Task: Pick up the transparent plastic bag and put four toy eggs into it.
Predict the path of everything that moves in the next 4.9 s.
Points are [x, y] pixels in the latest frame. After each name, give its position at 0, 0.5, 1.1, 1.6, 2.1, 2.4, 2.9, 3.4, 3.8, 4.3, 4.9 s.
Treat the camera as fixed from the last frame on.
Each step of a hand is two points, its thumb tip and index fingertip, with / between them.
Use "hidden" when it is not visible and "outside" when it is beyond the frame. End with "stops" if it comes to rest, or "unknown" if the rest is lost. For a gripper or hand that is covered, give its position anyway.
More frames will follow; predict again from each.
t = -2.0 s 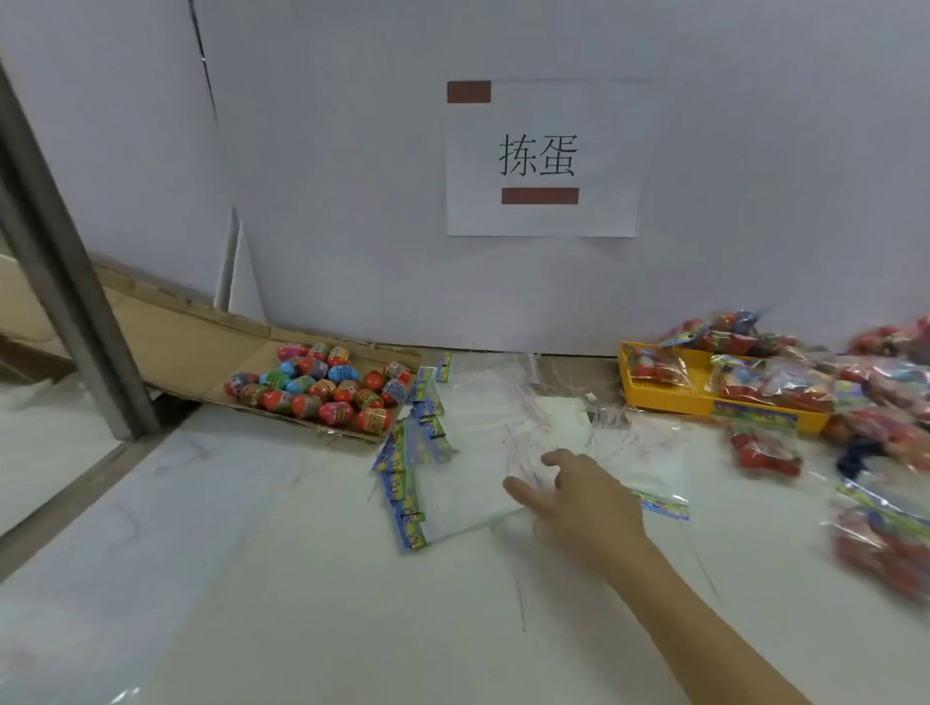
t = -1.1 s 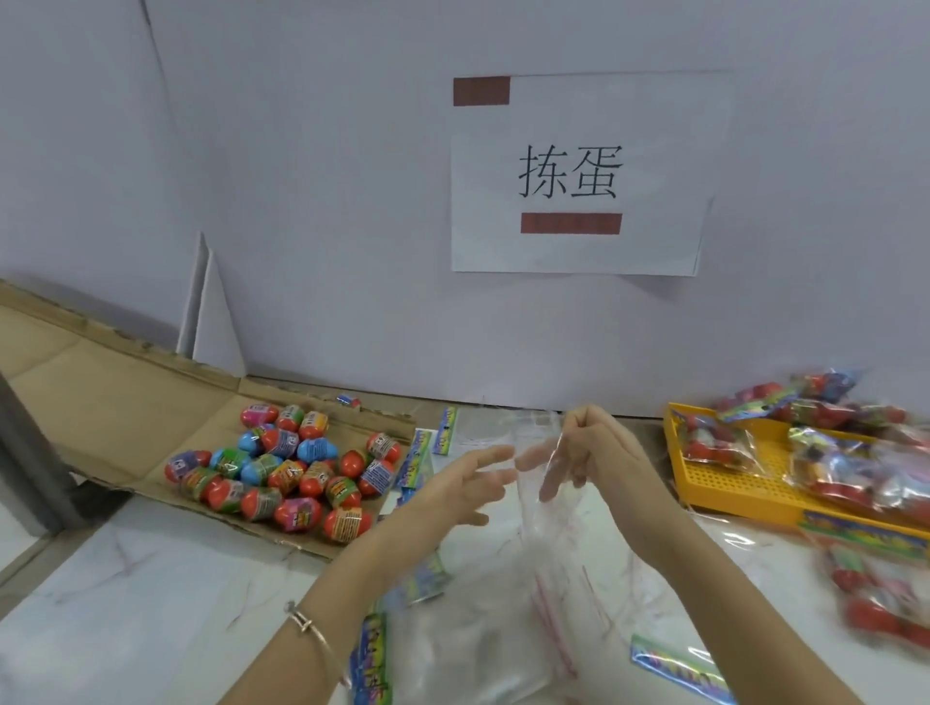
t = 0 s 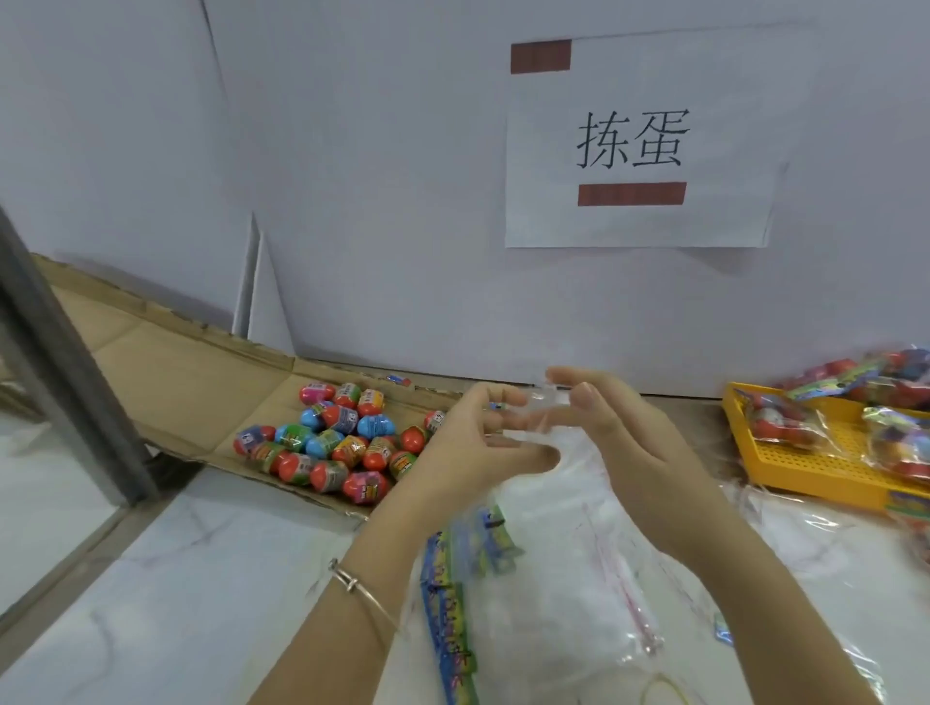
transparent plastic bag with colorful header: [516, 458] [363, 379] [434, 371] [481, 384] [503, 411] [510, 413] [503, 368] [514, 364] [527, 372] [537, 385] [508, 354]
red toy egg with orange label: [412, 497] [413, 496] [566, 331] [517, 374] [533, 377] [526, 371] [495, 351] [511, 368] [518, 368] [546, 415] [509, 375]
left hand: [560, 460]/[532, 410] [353, 344]/[359, 311] [448, 377]/[426, 322] [503, 413]/[511, 353] [536, 433]/[527, 320] [550, 403]/[523, 305] [513, 345]/[497, 290] [544, 383]/[545, 360] [551, 385]/[543, 346] [570, 446]/[576, 404] [527, 381]/[534, 364]
right hand: [587, 384]/[541, 373] [392, 505]/[388, 464] [568, 321]/[562, 296] [500, 375]/[481, 337] [536, 366]/[529, 335] [527, 332]/[506, 323] [518, 378]/[508, 349] [540, 338]/[567, 278] [538, 371]/[536, 377] [552, 357]/[556, 349] [531, 366]/[531, 373]

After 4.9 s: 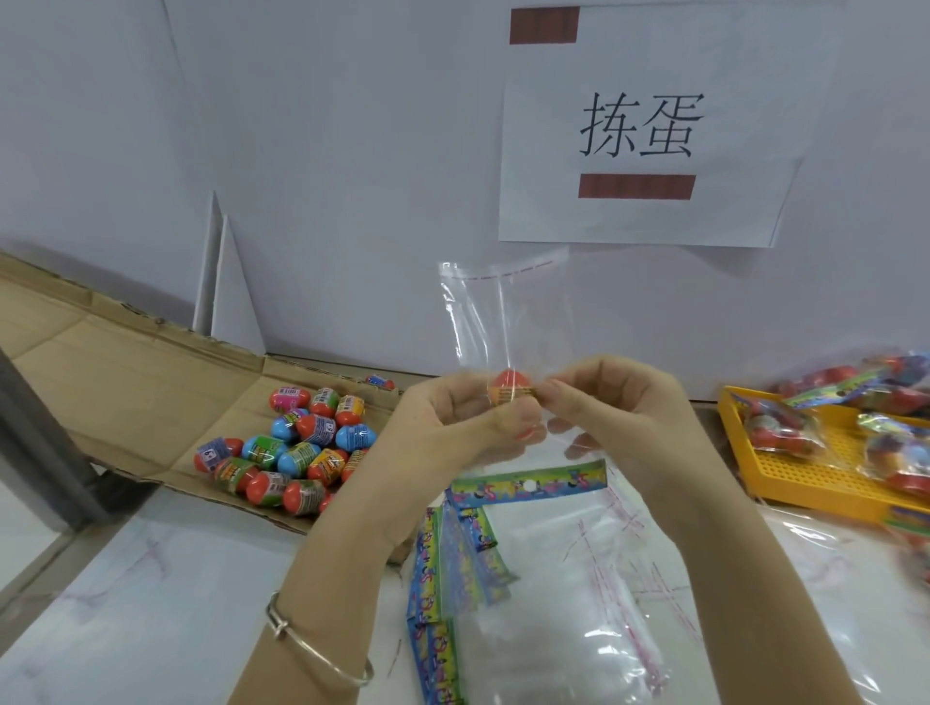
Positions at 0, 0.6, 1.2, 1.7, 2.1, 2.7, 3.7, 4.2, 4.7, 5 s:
transparent plastic bag with colorful header: [513, 378] [495, 368] [358, 316] [426, 335] [511, 376] [523, 382] [538, 396] [547, 357] [539, 360] [541, 341]
red toy egg with orange label: [510, 395] [492, 418] [351, 358] [401, 372] [471, 407] [476, 410] [499, 421] [503, 402] [509, 403] [495, 397]
red toy egg with blue label: hidden hidden [430, 472] [521, 411] [582, 313] [692, 291] [562, 406] [548, 382] [566, 399] [555, 389]
left hand: [536, 411]/[539, 384] [509, 394]/[517, 387] [376, 358]/[377, 337] [444, 398]/[424, 345] [510, 442]/[502, 375] [509, 449]/[506, 382] [530, 457]/[521, 395] [541, 434]/[535, 369] [551, 436]/[548, 395] [542, 428]/[534, 372]
right hand: [542, 395]/[537, 396] [524, 422]/[520, 381] [410, 481]/[404, 444] [502, 392]/[502, 365] [584, 305]/[602, 269] [737, 262]/[728, 242] [556, 350]/[534, 358] [516, 372]/[504, 377] [561, 347]/[552, 299] [566, 358]/[544, 364]

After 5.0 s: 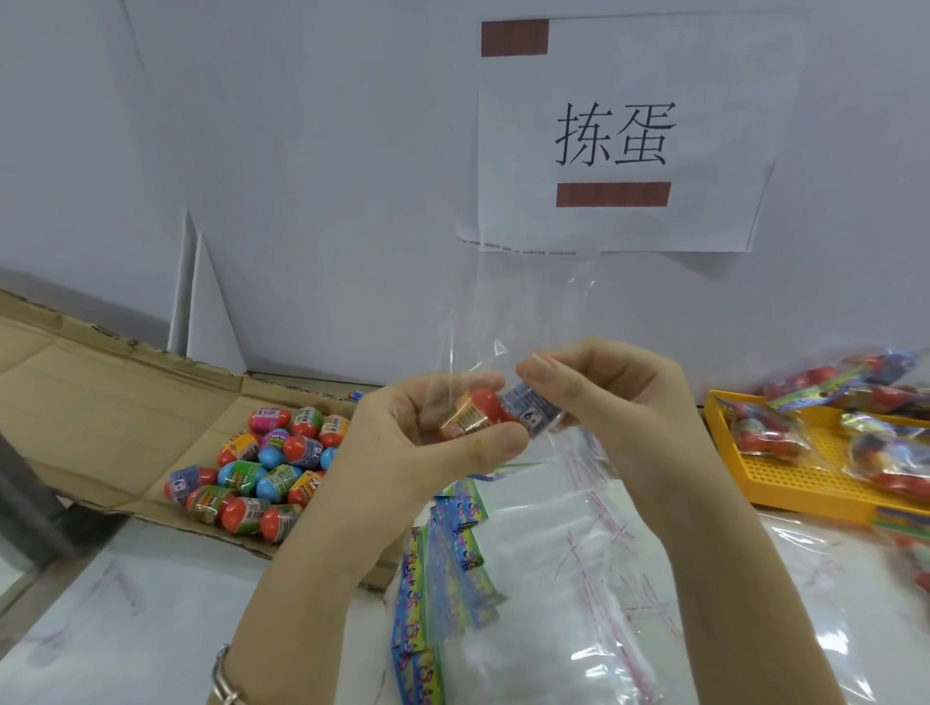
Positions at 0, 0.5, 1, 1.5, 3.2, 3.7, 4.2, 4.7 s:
transparent plastic bag with colorful header: [516, 356] [459, 335] [439, 371] [442, 364] [375, 343] [467, 398] [491, 447] [413, 387]
red toy egg with orange label: [471, 416] [454, 390] [457, 468] [467, 441] [356, 395] [414, 447] [448, 467] hidden
red toy egg with blue label: [533, 404] [516, 380] [496, 397] [512, 387] [403, 389] [463, 451] [502, 498] [407, 441]
red toy egg with green label: hidden hidden hidden hidden [364, 524] [557, 307] [493, 425] [340, 392]
left hand: [519, 447]/[512, 387] [519, 412]/[507, 382] [466, 417]/[456, 359] [484, 422]/[499, 383] [408, 386]/[386, 330] [497, 480]/[484, 382] [530, 473]/[535, 419] [425, 397]/[419, 360]
right hand: [539, 374]/[520, 380] [506, 410]/[490, 372] [488, 422]/[467, 381] [494, 414]/[485, 359] [365, 529]/[365, 486] [554, 347]/[581, 282] [517, 443]/[505, 382] [544, 362]/[527, 298]

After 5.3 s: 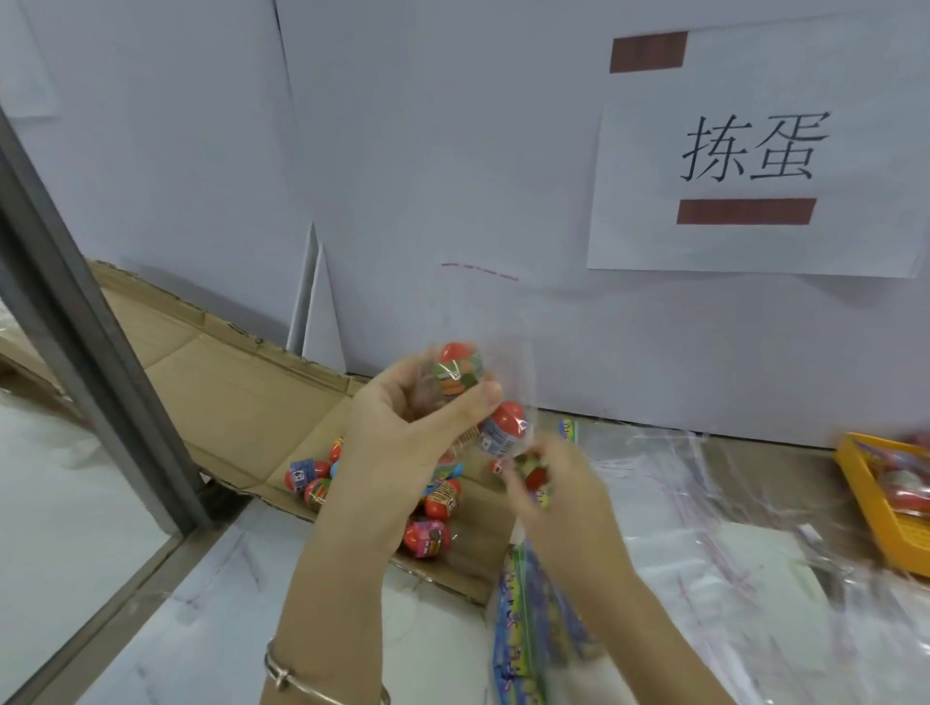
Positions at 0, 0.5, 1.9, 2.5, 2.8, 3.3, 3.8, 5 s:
transparent plastic bag with colorful header: [482, 371] [583, 415] [637, 454] [664, 445] [631, 424] [620, 457] [658, 479] [631, 446]
red toy egg with orange label: hidden hidden [592, 529] [633, 518] [621, 524] [604, 532] [627, 555] [605, 509]
red toy egg with blue label: [503, 429] [580, 483] [655, 514] [688, 527] [654, 512] [648, 534] [684, 547] [669, 514]
red toy egg with green label: [456, 372] [551, 416] [621, 447] [647, 458] [641, 455] [634, 485] [669, 508] [632, 479]
red toy egg with green label: [526, 471] [688, 346] [661, 393] [684, 391] [735, 331] [673, 374] [687, 401] [608, 414]
left hand: [498, 399]/[488, 357] [590, 460]/[589, 392] [673, 464]/[658, 433] [652, 413]/[684, 360] [642, 403]/[663, 340] [626, 390]/[655, 372] [691, 461]/[689, 454] [658, 428]/[627, 335]
right hand: [504, 463]/[503, 444] [673, 369]/[708, 293] [642, 403]/[637, 350] [719, 373]/[680, 343] [789, 338]/[719, 322] [703, 380]/[671, 362] [688, 404]/[672, 383] [630, 451]/[592, 410]

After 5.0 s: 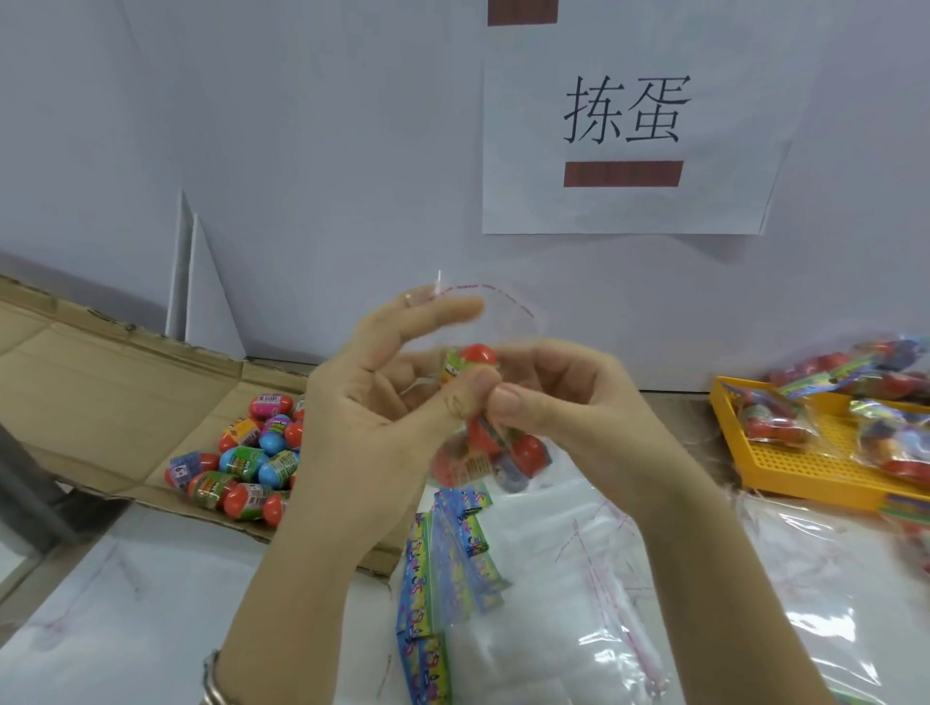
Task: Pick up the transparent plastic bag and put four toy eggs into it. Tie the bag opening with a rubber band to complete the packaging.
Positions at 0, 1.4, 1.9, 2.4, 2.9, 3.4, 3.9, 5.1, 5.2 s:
transparent plastic bag with colorful header: [490, 400] [502, 387] [520, 403] [531, 429] [494, 431] [493, 440] [411, 433] [472, 369] [472, 355]
red toy egg with orange label: [461, 464] [461, 462] hidden hidden hidden hidden [369, 460] [451, 435] [460, 426]
red toy egg with blue label: [520, 461] [507, 467] [499, 482] [491, 497] [482, 512] [481, 517] [420, 473] [515, 417] [527, 404]
red toy egg with green label: [491, 432] [511, 421] [533, 447] [544, 467] [513, 470] [515, 477] [429, 424] [495, 366] [501, 348]
red toy egg with green label: [468, 371] [458, 395] [486, 428] [487, 441] [448, 434] [458, 440] [380, 418] [437, 384] [440, 374]
thin adhesive backing strip: hidden [505, 285] [591, 353] [575, 360] [560, 366] [546, 372] [552, 354] hidden hidden
left hand: [511, 379]/[476, 288] [507, 379]/[487, 278] [532, 414]/[552, 296] [533, 430]/[579, 330] [500, 439]/[544, 327] [519, 446]/[569, 326] [398, 391]/[403, 347] [447, 359]/[453, 325] [448, 349]/[453, 313]
right hand: [489, 405]/[461, 370] [543, 307]/[548, 280] [557, 292]/[543, 301] [664, 290]/[647, 293] [520, 336]/[523, 320] [572, 322]/[564, 336] [630, 328]/[627, 330] [665, 344]/[595, 327] [621, 388]/[546, 343]

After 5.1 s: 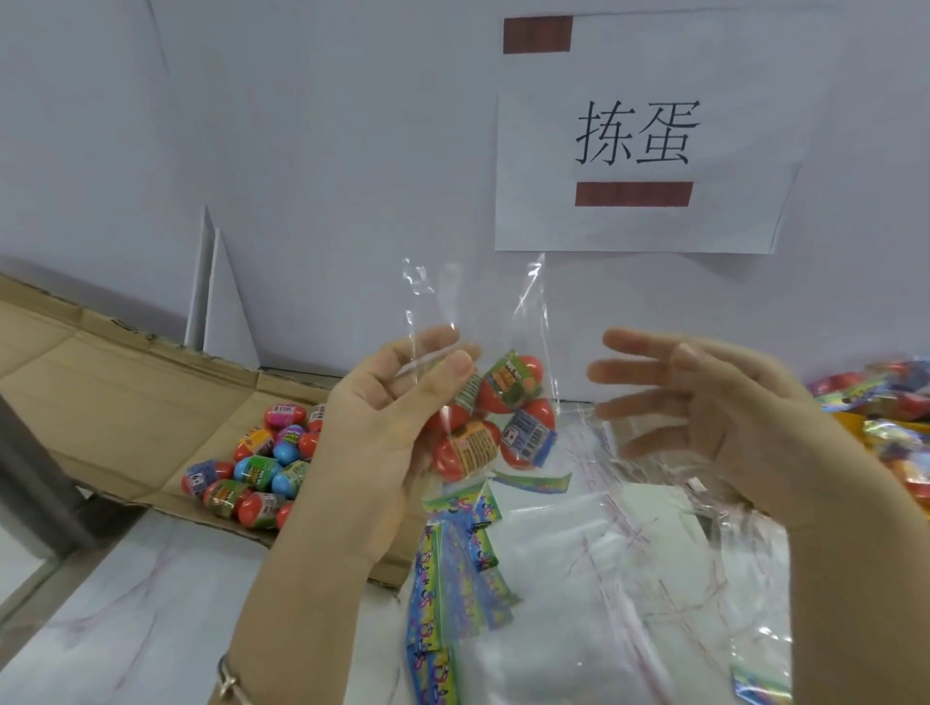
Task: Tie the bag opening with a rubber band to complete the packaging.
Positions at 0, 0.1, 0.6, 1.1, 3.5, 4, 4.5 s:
transparent plastic bag with colorful header: [487, 385] [488, 371] [488, 355] [510, 369] hidden hidden hidden
red toy egg with orange label: [466, 449] [476, 441] [487, 427] [509, 433] hidden hidden hidden
red toy egg with blue label: [529, 433] [542, 420] [548, 402] [562, 408] hidden hidden hidden
red toy egg with green label: [510, 382] [516, 366] [517, 347] [534, 354] hidden hidden hidden
red toy egg with green label: [453, 400] [457, 390] [456, 362] [478, 351] hidden hidden hidden
left hand: [463, 376]/[468, 341] [465, 366]/[469, 331] [492, 419]/[484, 321] [524, 410]/[504, 348] unknown
right hand: [677, 364]/[607, 345] [634, 407]/[559, 360] [540, 368]/[530, 354] [530, 373]/[523, 348] unknown

